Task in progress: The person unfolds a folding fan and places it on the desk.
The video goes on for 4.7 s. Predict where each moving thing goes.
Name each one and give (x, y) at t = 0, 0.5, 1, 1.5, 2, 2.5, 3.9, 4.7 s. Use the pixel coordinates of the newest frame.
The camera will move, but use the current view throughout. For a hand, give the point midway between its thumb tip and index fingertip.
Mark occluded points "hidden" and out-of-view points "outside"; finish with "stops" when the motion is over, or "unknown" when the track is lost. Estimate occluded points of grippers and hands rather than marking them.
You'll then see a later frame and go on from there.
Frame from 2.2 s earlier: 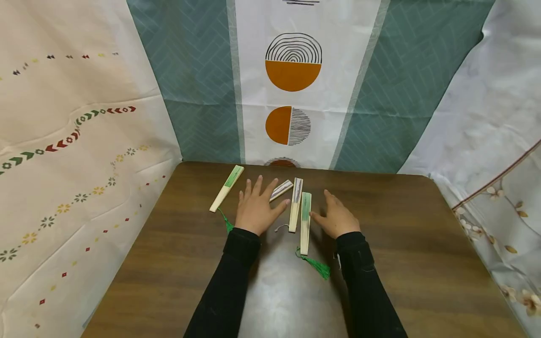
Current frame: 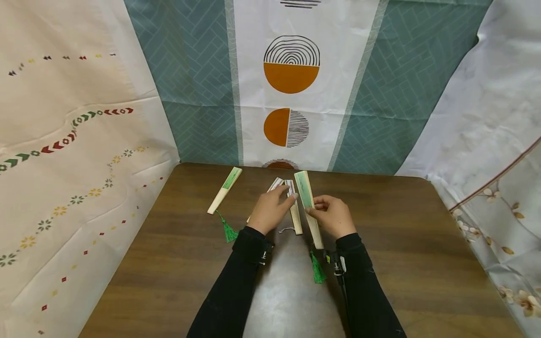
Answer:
green folding fan with tassel: (309, 208) (302, 210) (300, 211) (300, 209) (301, 205) (303, 198) (306, 180) (306, 168)
left hand: (291, 190) (295, 189) (294, 191) (293, 192) (290, 191) (284, 188) (270, 180) (260, 178)
right hand: (308, 207) (300, 210) (298, 205) (301, 205) (305, 203) (313, 199) (330, 193) (336, 188)

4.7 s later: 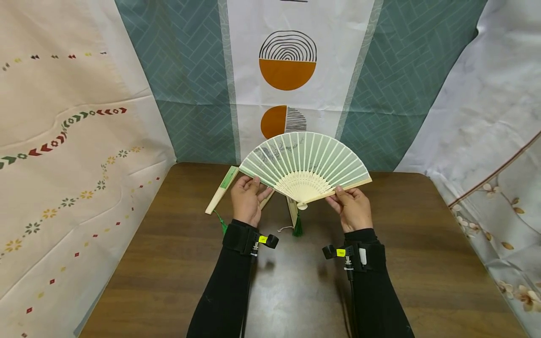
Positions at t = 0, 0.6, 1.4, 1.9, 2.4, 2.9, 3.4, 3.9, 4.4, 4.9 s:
green folding fan with tassel: (303, 166) (308, 155) (308, 156) (321, 158) (374, 180) (401, 196) (399, 199) stops
left hand: (257, 177) (256, 179) (255, 182) (267, 182) (325, 182) (350, 187) (350, 184) stops
right hand: (335, 186) (343, 183) (343, 182) (354, 187) (405, 211) (432, 225) (433, 227) (435, 228) (433, 230) (441, 238)

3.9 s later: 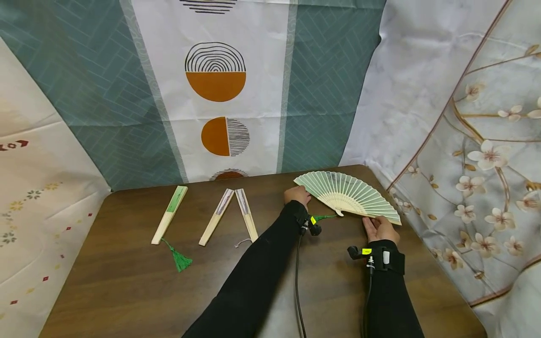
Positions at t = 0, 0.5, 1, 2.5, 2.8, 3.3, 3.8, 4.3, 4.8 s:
white floral folding fan: (216, 217) (216, 217) (216, 217) (212, 207) (212, 205) (209, 203) (209, 194) stops
left hand: (297, 184) (296, 184) (296, 187) (212, 205) (212, 205) (211, 203) (220, 201) (231, 195) (236, 196)
right hand: (377, 215) (376, 217) (383, 223) (249, 210) (246, 216) (254, 218) (257, 215) (244, 214) (242, 214)

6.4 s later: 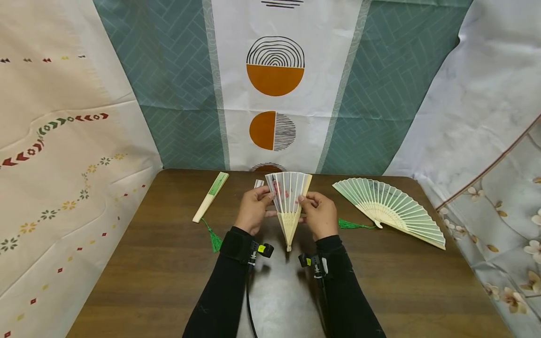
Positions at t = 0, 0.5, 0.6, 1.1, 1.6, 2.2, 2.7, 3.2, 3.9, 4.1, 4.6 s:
white floral folding fan: (288, 204) (286, 199) (286, 198) (287, 192) (287, 187) (289, 178) (291, 171) (292, 164) (298, 165) (308, 176) (328, 210)
left hand: (274, 192) (266, 187) (265, 187) (257, 183) (251, 182) (247, 181) (244, 181) (242, 180) (245, 183) (257, 187) (280, 203)
right hand: (297, 196) (301, 195) (300, 196) (309, 194) (313, 193) (324, 194) (330, 193) (335, 193) (340, 197) (349, 208) (368, 244)

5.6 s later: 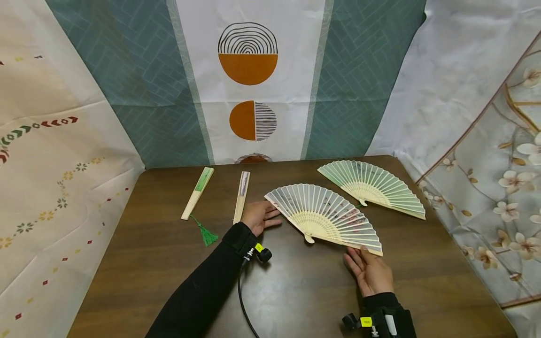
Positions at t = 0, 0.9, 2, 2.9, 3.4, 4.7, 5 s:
white floral folding fan: (241, 197) (241, 197) (241, 197) (231, 193) (237, 192) (247, 196) (252, 195)
left hand: (273, 205) (269, 202) (247, 189) (239, 198) (236, 200) (266, 199) (270, 200)
right hand: (359, 243) (369, 248) (368, 251) (283, 197) (272, 198) (273, 186) (272, 189)

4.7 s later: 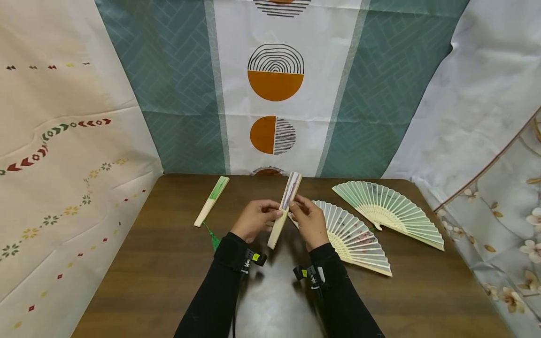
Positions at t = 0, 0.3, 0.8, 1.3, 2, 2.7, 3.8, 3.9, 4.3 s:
white floral folding fan: (284, 210) (289, 211) (290, 212) (291, 208) (289, 194) (287, 184) (286, 173) (285, 171) (285, 167)
left hand: (280, 212) (284, 213) (286, 214) (284, 213) (272, 202) (260, 195) (253, 188) stops
right hand: (289, 199) (287, 202) (288, 202) (291, 203) (304, 200) (309, 197) (316, 195) stops

